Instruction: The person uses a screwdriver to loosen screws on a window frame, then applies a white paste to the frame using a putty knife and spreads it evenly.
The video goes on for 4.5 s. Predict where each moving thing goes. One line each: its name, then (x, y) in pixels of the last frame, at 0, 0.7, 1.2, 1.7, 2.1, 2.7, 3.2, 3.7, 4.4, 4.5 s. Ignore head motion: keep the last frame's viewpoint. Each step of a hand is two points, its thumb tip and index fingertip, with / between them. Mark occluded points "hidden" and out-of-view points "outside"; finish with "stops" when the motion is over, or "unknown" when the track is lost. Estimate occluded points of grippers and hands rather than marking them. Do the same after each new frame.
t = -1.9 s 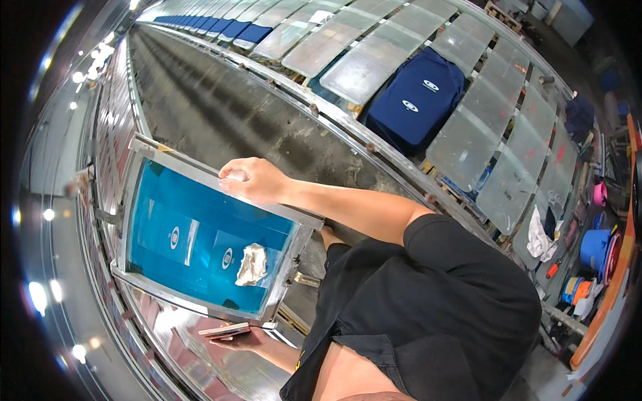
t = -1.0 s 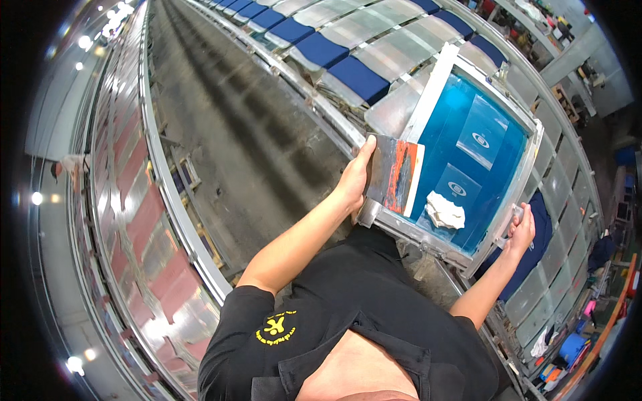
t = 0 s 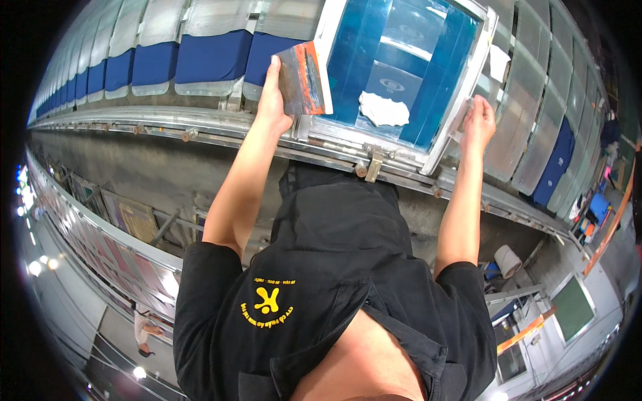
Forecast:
grey ink-stained squeegee: (303, 79) (375, 98) (391, 108) (380, 119) (379, 121) (380, 119) (382, 118) (390, 106) (383, 117) (382, 121)
left hand: (273, 56)/(298, 56) (361, 115)/(368, 90) (370, 113)/(396, 99) (357, 136)/(385, 119) (357, 134)/(384, 119) (357, 134)/(384, 119) (358, 122)/(374, 105) (371, 111)/(382, 97) (363, 125)/(382, 108) (362, 129)/(379, 114)
right hand: (478, 97)/(475, 97) (459, 87)/(461, 85) (461, 88)/(463, 84) (406, 85)/(420, 83) (435, 87)/(441, 86) (412, 89)/(413, 87) (503, 146)/(509, 149) (404, 121)/(406, 106) (397, 137)/(398, 121) (395, 140)/(396, 124)

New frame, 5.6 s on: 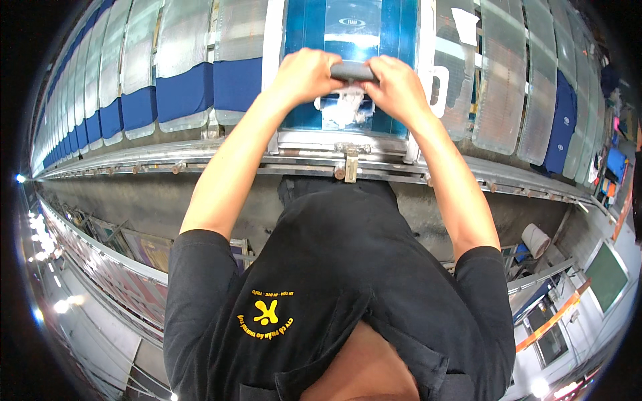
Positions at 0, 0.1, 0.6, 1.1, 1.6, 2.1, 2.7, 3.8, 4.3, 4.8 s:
aluminium screen-printing frame with blue mesh: (350, 56) (350, 56) (351, 57) (349, 60) (262, 57) (252, 58) (247, 57) (267, 52) (231, 56) (186, 72)
grey ink-stained squeegee: (350, 72) (351, 56) (354, 80) (343, 126) (257, 118) (245, 115) (245, 67) (249, 69) (226, 121) (176, 124)
left hand: (341, 85)/(336, 71) (343, 67)/(337, 55) (342, 88)/(339, 73) (316, 139)/(337, 115) (239, 134)/(248, 110) (229, 130)/(236, 107) (242, 75)/(245, 62) (236, 84)/(242, 64) (215, 138)/(220, 114) (175, 138)/(177, 115)
right hand: (364, 82)/(370, 71) (363, 66)/(369, 55) (419, 63)/(434, 54) (444, 57)/(444, 61) (356, 46)/(359, 47) (336, 47)/(344, 48) (250, 73)/(251, 62) (344, 51)/(356, 44) (316, 33)/(324, 32) (247, 53)/(258, 49)

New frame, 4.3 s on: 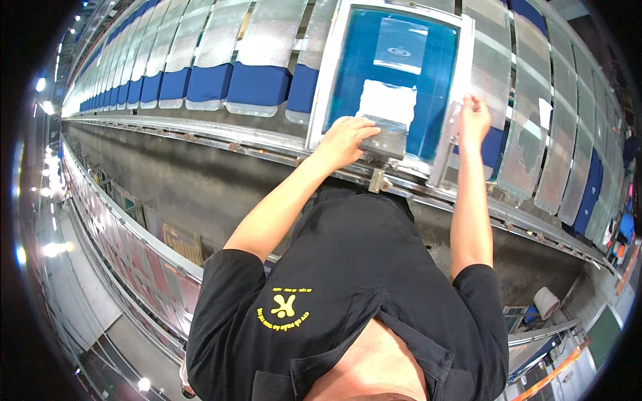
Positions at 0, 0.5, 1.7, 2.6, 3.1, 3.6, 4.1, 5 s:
aluminium screen-printing frame with blue mesh: (392, 82) (335, 74) (337, 72) (277, 67) (274, 67) (271, 65) (226, 63) (228, 67)
grey ink-stained squeegee: (379, 137) (321, 118) (324, 103) (254, 93) (254, 100) (250, 94) (210, 107) (210, 73)
left hand: (359, 149)/(377, 129) (312, 132)/(328, 111) (310, 111)/(329, 99) (245, 97)/(255, 87) (247, 99)/(257, 93) (240, 102)/(253, 89) (200, 116)/(212, 102) (204, 79)/(209, 71)
right hand: (467, 96)/(468, 96) (405, 86)/(412, 86) (403, 81)/(410, 81) (323, 66)/(335, 66) (322, 67)/(334, 67) (322, 64)/(333, 63) (271, 58)/(277, 57) (260, 65)/(271, 62)

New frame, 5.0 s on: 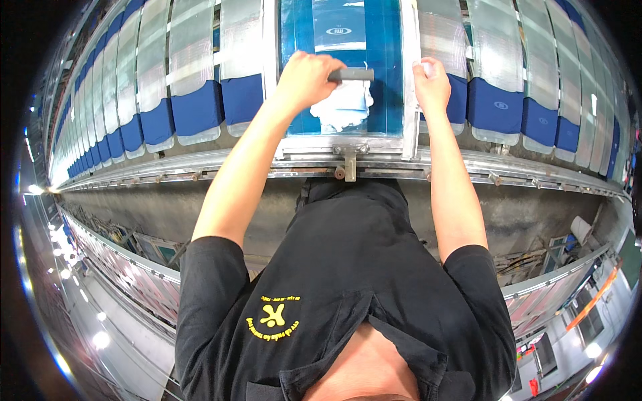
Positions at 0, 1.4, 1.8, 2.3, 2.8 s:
aluminium screen-printing frame with blue mesh: (341, 62) (262, 71) stops
grey ink-stained squeegee: (345, 74) (265, 128) (250, 105) (253, 121) (254, 115)
left hand: (336, 83)/(341, 70) (256, 142)/(265, 122) (243, 112)/(247, 98) (247, 127)/(252, 112) (244, 128)/(254, 109)
right hand: (415, 65)/(423, 62) (344, 60)/(349, 56) (324, 61)/(335, 57) (320, 60)/(332, 57) (327, 58)/(338, 52)

